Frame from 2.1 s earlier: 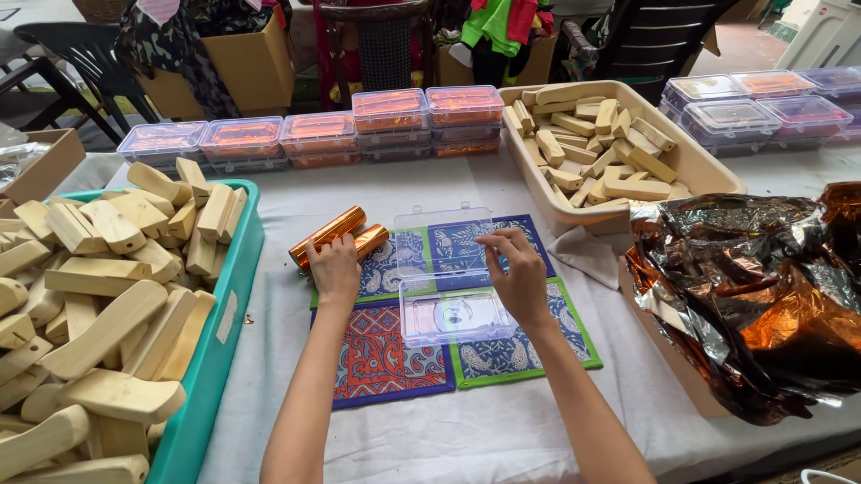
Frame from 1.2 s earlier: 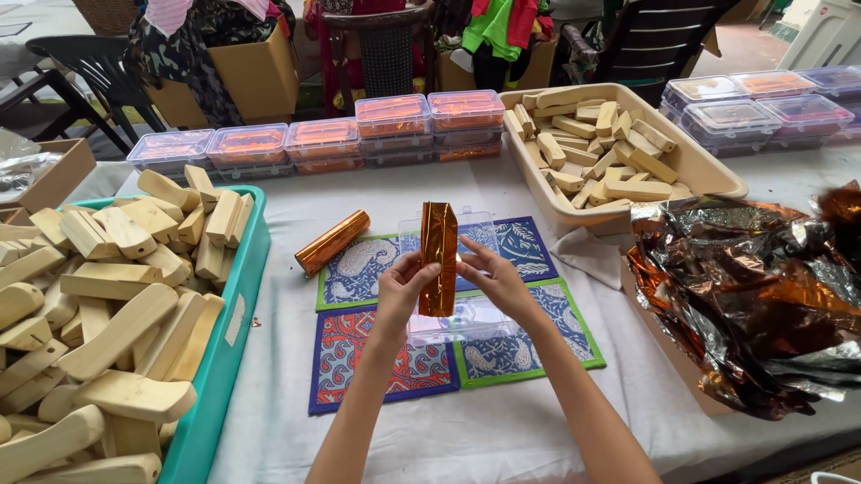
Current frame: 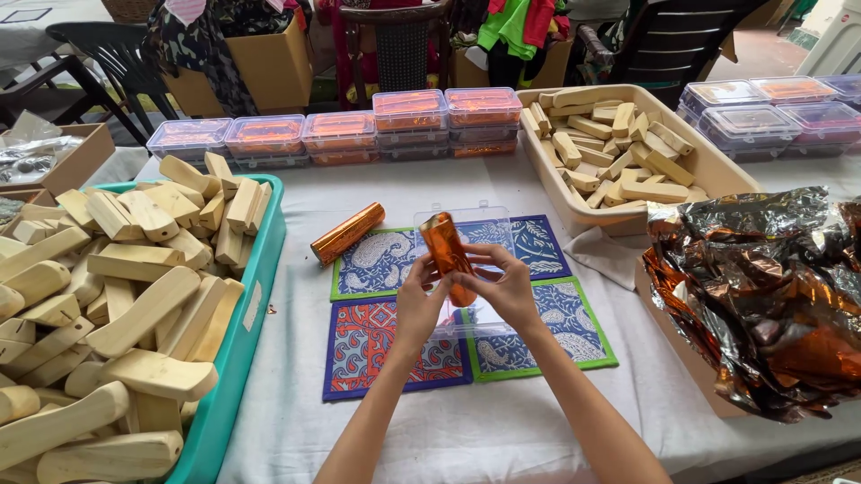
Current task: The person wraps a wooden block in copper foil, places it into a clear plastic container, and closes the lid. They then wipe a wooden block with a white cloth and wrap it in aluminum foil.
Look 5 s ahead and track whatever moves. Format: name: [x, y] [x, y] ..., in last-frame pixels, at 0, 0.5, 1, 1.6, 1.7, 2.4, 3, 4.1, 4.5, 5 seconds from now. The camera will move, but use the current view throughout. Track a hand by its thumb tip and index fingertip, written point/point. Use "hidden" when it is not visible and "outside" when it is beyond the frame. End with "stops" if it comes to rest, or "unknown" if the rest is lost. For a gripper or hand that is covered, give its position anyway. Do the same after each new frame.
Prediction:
copper foil-wrapped block: [448, 258] [449, 259] [462, 278] [475, 323] [474, 322] [477, 323] stops
copper foil-wrapped block: [347, 231] [347, 231] [347, 231] [347, 231] [347, 231] [347, 231] [347, 231] [360, 226] [359, 222] [461, 234]
left hand: [454, 273]/[441, 253] [455, 275]/[434, 260] [452, 277]/[423, 238] [456, 315]/[452, 311] [454, 312]/[449, 308] [461, 328]/[448, 310] [431, 274]/[422, 261] [355, 243]/[342, 200] [361, 235]/[337, 202] [456, 243]/[424, 222]
right hand: [456, 277]/[461, 245] [447, 292]/[457, 247] [472, 299]/[464, 261] [481, 308]/[472, 307] [479, 307]/[472, 306] [476, 303]/[476, 308] [493, 258]/[493, 254] [491, 251]/[490, 248] [490, 252]/[489, 249] [493, 247]/[481, 232]

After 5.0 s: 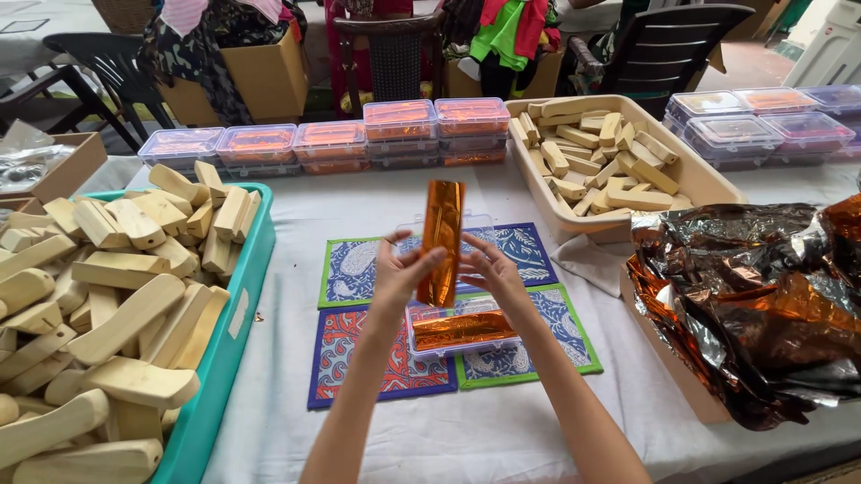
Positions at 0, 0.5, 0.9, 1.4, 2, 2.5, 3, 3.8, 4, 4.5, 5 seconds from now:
copper foil-wrapped block: [463, 329] [463, 329] [463, 329] [463, 329] [463, 329] [463, 329] [463, 329] [463, 329] [463, 329] [463, 329] [451, 308]
copper foil-wrapped block: [440, 243] [448, 253] [450, 255] [462, 292] [458, 295] [455, 299] [456, 302] [458, 300] [459, 299] [459, 299] [449, 286]
clear plastic lidded container: [461, 316] [461, 316] [461, 316] [461, 316] [461, 316] [461, 316] [461, 316] [461, 316] [461, 316] [462, 305] [452, 295]
left hand: [436, 252]/[406, 231] [452, 270]/[432, 244] [455, 271]/[440, 243] [438, 290]/[431, 270] [436, 296]/[424, 292] [436, 296]/[423, 286] [439, 311]/[432, 294] [426, 296]/[416, 294] [423, 284]/[406, 289] [412, 285]/[406, 271] [391, 258]/[400, 261]
right hand: [473, 255]/[462, 240] [473, 262]/[465, 260] [479, 259]/[475, 264] [475, 275]/[474, 277] [473, 270]/[484, 271] [468, 310]/[468, 287] [468, 302]/[472, 288] [473, 297]/[477, 286] [480, 271]/[481, 258] [493, 273]/[495, 257] [498, 252]/[493, 253]

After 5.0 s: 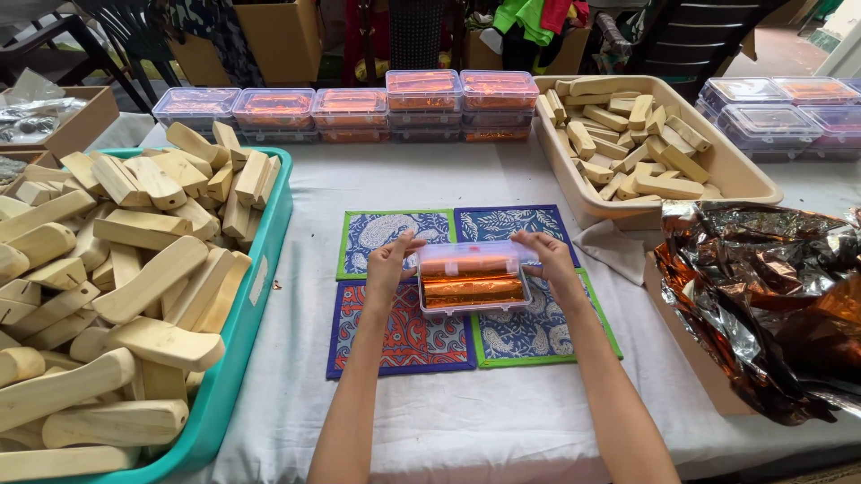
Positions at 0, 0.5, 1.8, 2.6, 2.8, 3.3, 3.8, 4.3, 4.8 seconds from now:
clear plastic lidded container: [472, 277] [472, 278] [471, 260] stops
left hand: [412, 235]/[420, 239] [430, 265]/[424, 245] [442, 276]/[439, 247] [445, 248]/[436, 224] [451, 254]/[440, 224] [449, 250]/[444, 227] stops
right hand: [521, 236]/[515, 237] [508, 256]/[507, 237] [499, 277]/[495, 243] [494, 264]/[509, 221] [490, 261]/[506, 206] [490, 255]/[491, 222] stops

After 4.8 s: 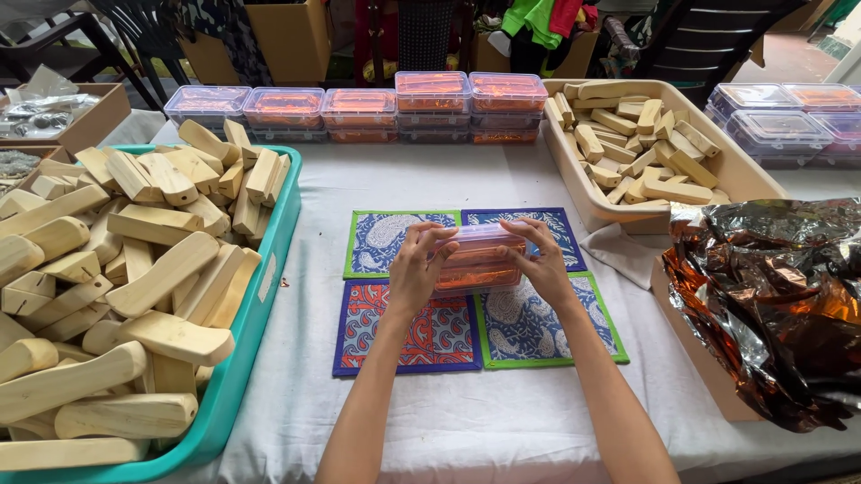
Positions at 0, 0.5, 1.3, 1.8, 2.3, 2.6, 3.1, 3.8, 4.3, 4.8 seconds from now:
clear plastic lidded container: [478, 258] [482, 257] [482, 273] [482, 271] [481, 271] [478, 269] [481, 265] [483, 261] [496, 263] [494, 260]
white cloth: [622, 251] [622, 251] [622, 251] [614, 243] [522, 273] [491, 267] [448, 252] [526, 232] [567, 234] [632, 244]
left hand: [457, 246]/[453, 229] [465, 272]/[446, 220] [462, 306]/[440, 234] [464, 303]/[439, 239] [464, 303]/[434, 238] [464, 304]/[435, 237] [457, 301]/[421, 228] [462, 305]/[439, 218] [470, 277]/[447, 223] [471, 274]/[444, 222]
right hand: [497, 252]/[499, 224] [509, 279]/[508, 242] [565, 257]/[592, 243] [596, 248]/[603, 247] [533, 242]/[523, 240] [492, 271]/[491, 251] [436, 271]/[435, 246] [529, 227]/[525, 222] [569, 224]/[546, 222] [570, 237]/[637, 220]

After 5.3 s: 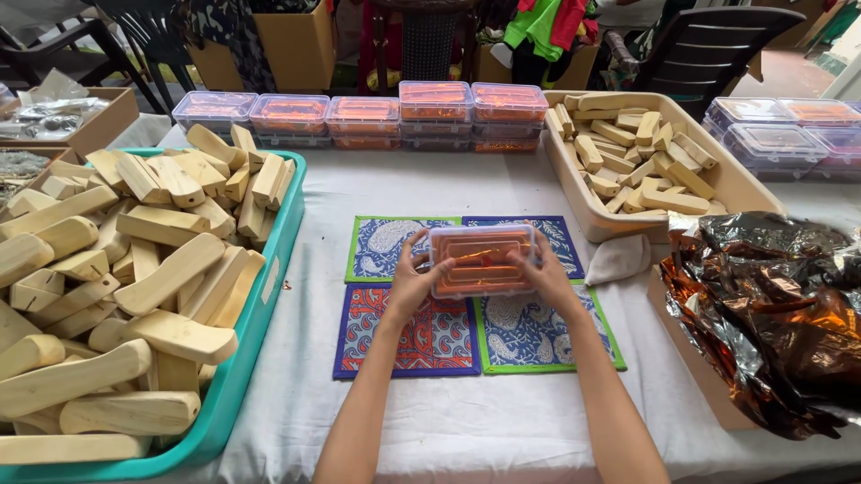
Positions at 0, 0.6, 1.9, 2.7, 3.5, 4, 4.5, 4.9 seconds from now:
clear plastic lidded container: [483, 261] [483, 239] [314, 153] [307, 121] [357, 68] stops
white cloth: [618, 259] [618, 259] [618, 259] [618, 259] [618, 259] [618, 259] [515, 194] [496, 215]
left hand: [453, 265]/[427, 231] [466, 267]/[487, 246] [306, 172]/[310, 154] [295, 140]/[302, 128] [475, 275]/[477, 236] [493, 275]/[490, 249] [486, 243]/[471, 219] [477, 231]/[481, 238]
right hand: [519, 251]/[528, 224] [527, 231]/[530, 225] [467, 345]/[467, 329] [466, 342]/[464, 324] [479, 270]/[480, 256] [547, 224]/[562, 196] [540, 222]/[536, 206] [514, 243]/[510, 224]

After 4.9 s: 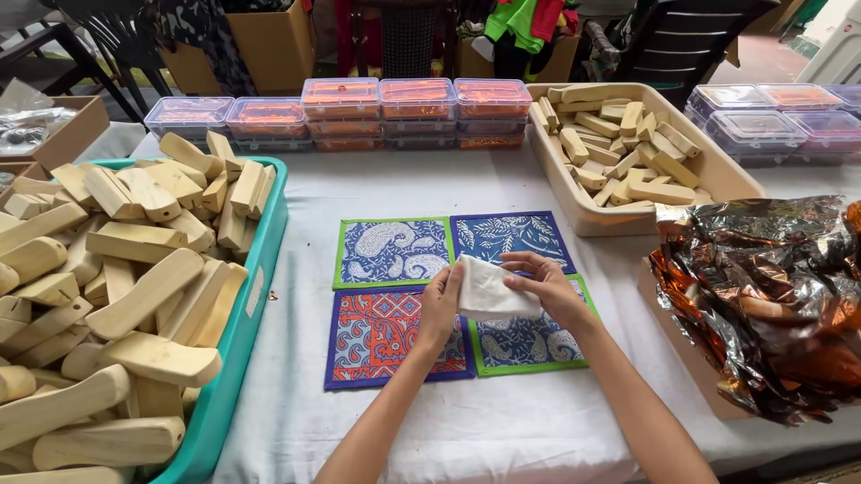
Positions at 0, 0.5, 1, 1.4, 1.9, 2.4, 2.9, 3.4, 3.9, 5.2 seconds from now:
white cloth: [495, 290] [494, 297] [487, 282] [482, 284] [478, 287] [472, 301] [456, 296] [448, 288] [432, 287] [414, 320]
pale wooden block: hidden hidden hidden hidden [612, 200] [489, 195] [464, 245] [434, 302] [436, 302] [438, 291]
left hand: [467, 269]/[471, 274] [472, 294]/[465, 272] [469, 284]/[468, 263] [464, 285]/[462, 265] [459, 288]/[458, 267] [454, 297]/[457, 282] [438, 277]/[439, 269] [420, 261]/[398, 242] [428, 286]/[411, 257] [391, 268]/[385, 259]
right hand: [506, 280]/[501, 260] [568, 171]/[594, 148] [563, 194]/[562, 182] [578, 203]/[580, 192] [630, 206]/[616, 194] [503, 214]/[501, 201] [443, 273]/[431, 257] [465, 275]/[471, 249] [447, 292]/[445, 282] [430, 337]/[428, 309]

